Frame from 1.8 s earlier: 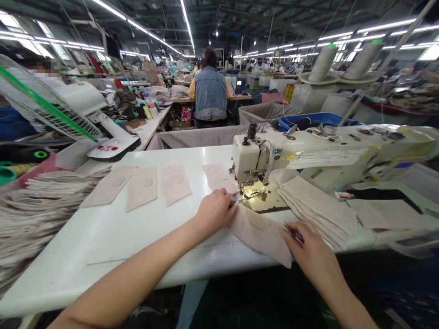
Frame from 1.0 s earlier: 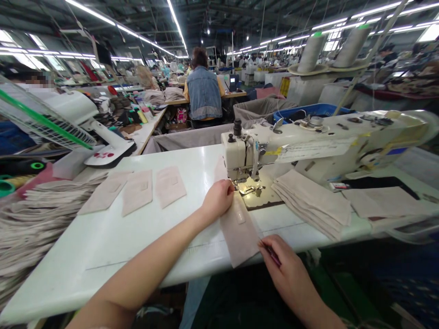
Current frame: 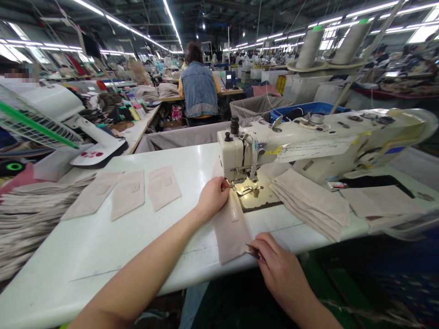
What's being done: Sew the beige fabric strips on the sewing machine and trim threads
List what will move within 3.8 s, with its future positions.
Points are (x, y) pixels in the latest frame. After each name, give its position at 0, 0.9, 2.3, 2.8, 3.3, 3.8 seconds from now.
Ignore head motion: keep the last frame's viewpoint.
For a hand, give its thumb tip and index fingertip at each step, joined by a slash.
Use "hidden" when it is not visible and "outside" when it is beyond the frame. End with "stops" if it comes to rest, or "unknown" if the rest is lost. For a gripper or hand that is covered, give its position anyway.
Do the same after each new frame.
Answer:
dark thread snips: (253, 252) (252, 257) (237, 208) (241, 211) stops
beige fabric strip: (230, 228) (228, 213) (223, 182) (219, 174) (217, 172) (214, 171)
left hand: (225, 189)/(227, 190) (236, 263)/(247, 250) (232, 205)/(234, 202) (229, 197)/(234, 193) (229, 196)/(234, 192) (228, 195)/(232, 190)
right hand: (264, 255)/(250, 253) (270, 264)/(245, 246) (244, 207)/(234, 201) (252, 214)/(239, 205) (253, 215)/(240, 206) (255, 218)/(240, 207)

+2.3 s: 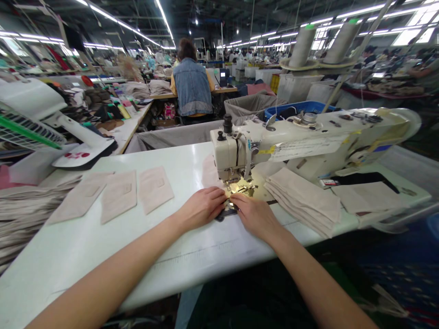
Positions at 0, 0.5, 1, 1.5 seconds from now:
beige fabric strip: (217, 183) (213, 174) (211, 172) (208, 171)
left hand: (226, 206)/(228, 203) (223, 197)/(229, 193) (224, 197)/(229, 192) (222, 196)/(226, 190)
right hand: (238, 207)/(228, 201) (247, 214)/(234, 206) (248, 215)/(234, 207) (250, 218)/(235, 207)

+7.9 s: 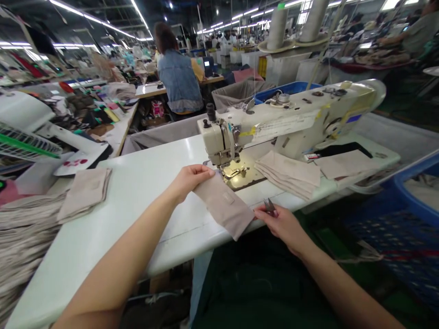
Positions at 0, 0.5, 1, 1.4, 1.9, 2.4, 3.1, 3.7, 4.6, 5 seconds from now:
dark thread snips: (270, 208) (257, 220) (248, 228) (247, 228) (246, 225) (246, 232) (238, 211) (234, 199) (250, 186) (293, 173)
beige fabric strip: (224, 205) (226, 207) (223, 208) (223, 208) (222, 207) (219, 195) (214, 184) (209, 174) (203, 163) (203, 160)
left hand: (217, 173)/(212, 176) (219, 176)/(219, 179) (217, 175)/(217, 179) (217, 174)/(216, 178) (215, 172)/(215, 176) (233, 230)/(242, 223) (230, 214)/(233, 210) (226, 201)/(229, 196) (220, 183)/(224, 180) (219, 179)/(224, 177)
right hand: (255, 209)/(254, 215) (248, 219)/(246, 220) (253, 225)/(239, 225) (255, 226)/(240, 225) (254, 224)/(239, 223) (257, 225)/(236, 218) (246, 209)/(230, 206) (240, 195)/(226, 193) (256, 186)/(243, 181) (284, 172)/(284, 169)

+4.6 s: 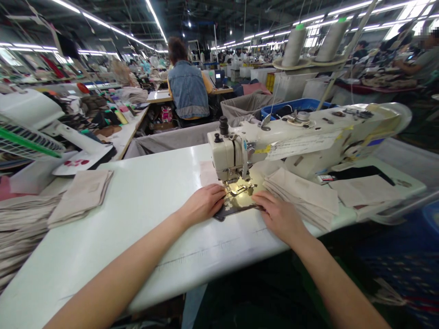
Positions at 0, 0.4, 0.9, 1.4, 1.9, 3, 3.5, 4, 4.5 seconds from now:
dark thread snips: (259, 207) (308, 197) (333, 200) (250, 266) (277, 237) (256, 260) (253, 259) (250, 257) (251, 262)
beige fabric strip: (209, 175) (208, 173) (197, 175) (179, 184) stops
beige fabric strip: (305, 190) (295, 186) (302, 179) (227, 230) (236, 235) (227, 232) (226, 230) (226, 229) (226, 225)
left hand: (226, 200)/(230, 197) (225, 196)/(230, 193) (218, 197)/(222, 192) (227, 206)/(224, 213) (227, 195)/(225, 197) (222, 191)/(222, 196) (222, 190)/(222, 194) (222, 188)/(221, 193) (218, 224)/(225, 217)
right hand: (266, 208)/(251, 200) (298, 195)/(297, 190) (322, 192)/(321, 184) (248, 256)/(236, 244) (261, 234)/(258, 235) (266, 257)/(246, 252) (261, 257)/(246, 253) (260, 255)/(246, 252) (263, 259)/(243, 247)

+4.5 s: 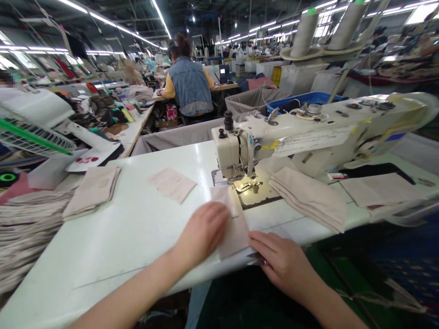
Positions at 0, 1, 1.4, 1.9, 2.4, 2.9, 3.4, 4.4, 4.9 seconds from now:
dark thread snips: (257, 260) (249, 232) (243, 219) (276, 203) (293, 199) (331, 198) (352, 226) (308, 228) (283, 246)
beige fabric strip: (231, 222) (224, 196) (220, 187) (217, 178) (214, 171) (212, 170) (202, 170) (186, 179) (186, 179)
beige fabric strip: hidden hidden hidden (311, 192) (308, 185) (311, 177) (306, 203) (262, 224) (240, 233)
left hand: (223, 221)/(230, 214) (238, 239)/(246, 227) (236, 225)/(243, 216) (232, 212)/(239, 203) (229, 198)/(235, 192) (229, 196)/(233, 189) (217, 195)/(221, 185) (247, 203)/(241, 206) (228, 192)/(228, 196)
right hand: (268, 257)/(248, 245) (258, 232)/(241, 226) (252, 219)/(238, 215) (278, 201)/(267, 194) (289, 197)/(287, 196) (320, 191)/(316, 188) (328, 206)/(328, 200) (290, 220)/(286, 209) (267, 242)/(263, 240)

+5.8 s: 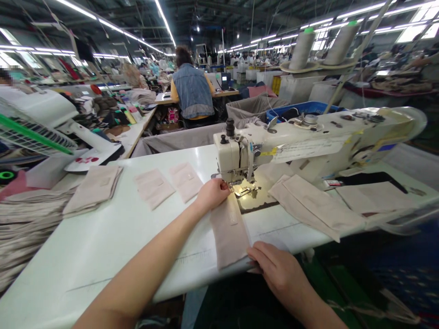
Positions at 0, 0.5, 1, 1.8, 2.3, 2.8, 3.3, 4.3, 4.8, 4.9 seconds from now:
dark thread snips: (255, 268) (251, 264) (255, 273) (250, 252) (244, 233) (239, 218) (236, 212) (309, 205) (350, 255) (328, 262)
beige fabric strip: (229, 232) (228, 230) (229, 227) (225, 205) (222, 195) (219, 186) (216, 179) (213, 173) (184, 181) (177, 184)
beige fabric strip: hidden hidden hidden hidden hidden hidden (319, 202) (306, 193) (294, 219) (274, 250)
left hand: (227, 191)/(225, 195) (226, 189)/(224, 194) (210, 211)/(214, 208) (235, 251)/(243, 239) (235, 234)/(240, 225) (232, 220)/(237, 212) (229, 207)/(233, 203) (226, 197)/(231, 191) (204, 202)/(203, 201) (203, 198)/(202, 207)
right hand: (261, 258)/(247, 254) (259, 255)/(246, 255) (265, 261)/(246, 252) (261, 248)/(240, 235) (252, 230)/(237, 222) (247, 217)/(234, 210) (244, 211)/(235, 206) (304, 202)/(302, 204) (315, 239)/(310, 230) (294, 250)/(292, 245)

